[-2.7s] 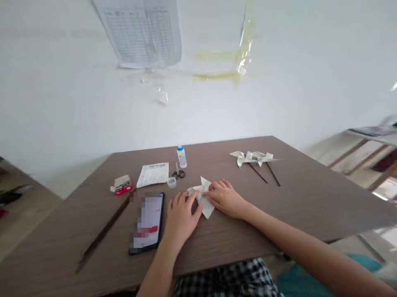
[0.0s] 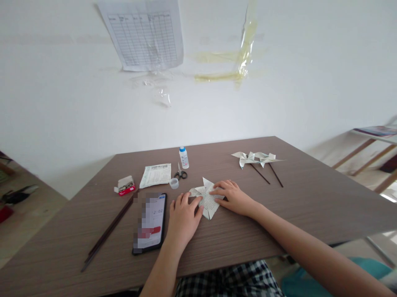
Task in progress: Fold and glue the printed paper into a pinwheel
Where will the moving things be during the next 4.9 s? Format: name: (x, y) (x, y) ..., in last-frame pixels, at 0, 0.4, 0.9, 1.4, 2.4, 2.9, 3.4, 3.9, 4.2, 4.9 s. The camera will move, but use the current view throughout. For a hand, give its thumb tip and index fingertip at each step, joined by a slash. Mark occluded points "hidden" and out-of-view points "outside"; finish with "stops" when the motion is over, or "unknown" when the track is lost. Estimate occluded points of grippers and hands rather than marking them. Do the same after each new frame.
glue bottle with blue top: (184, 158) (184, 158) (184, 158) (184, 158) (203, 162) (213, 164) (216, 168) (217, 168) (218, 168) (221, 165)
right hand: (215, 200)/(207, 196) (217, 195)/(211, 194) (213, 168)/(208, 165) (186, 169)/(185, 160) unknown

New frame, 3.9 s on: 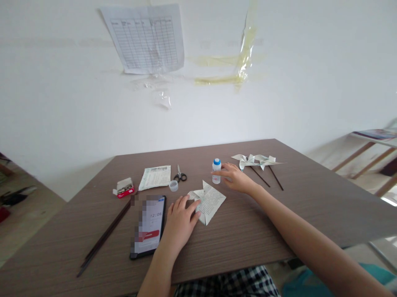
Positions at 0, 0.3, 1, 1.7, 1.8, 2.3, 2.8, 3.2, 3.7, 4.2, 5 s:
glue bottle with blue top: (216, 171) (218, 171) (221, 168) (208, 185) (207, 187) (214, 180) (220, 171) (217, 169) (213, 166) (202, 162) (183, 161)
right hand: (223, 178)/(209, 175) (223, 176)/(209, 173) (213, 174)/(215, 171) (201, 192)/(213, 194) (201, 194)/(209, 194) (204, 183)/(215, 189) (211, 175)/(211, 162) (220, 175)/(209, 164) (214, 172)/(205, 168) (204, 168)/(195, 165) (193, 169)/(177, 161)

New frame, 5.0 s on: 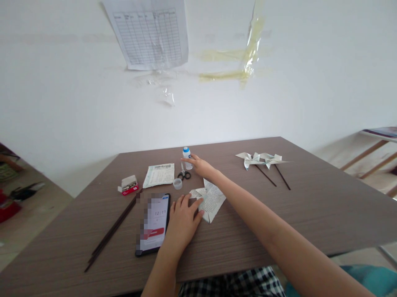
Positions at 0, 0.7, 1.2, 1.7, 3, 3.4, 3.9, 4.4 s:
right hand: (197, 167)/(180, 159) (213, 172)/(200, 162) (217, 205)/(212, 204) (214, 210)/(212, 208) (209, 214)/(210, 204) (213, 204)/(212, 207) (213, 197)/(210, 196) (215, 198)/(213, 201)

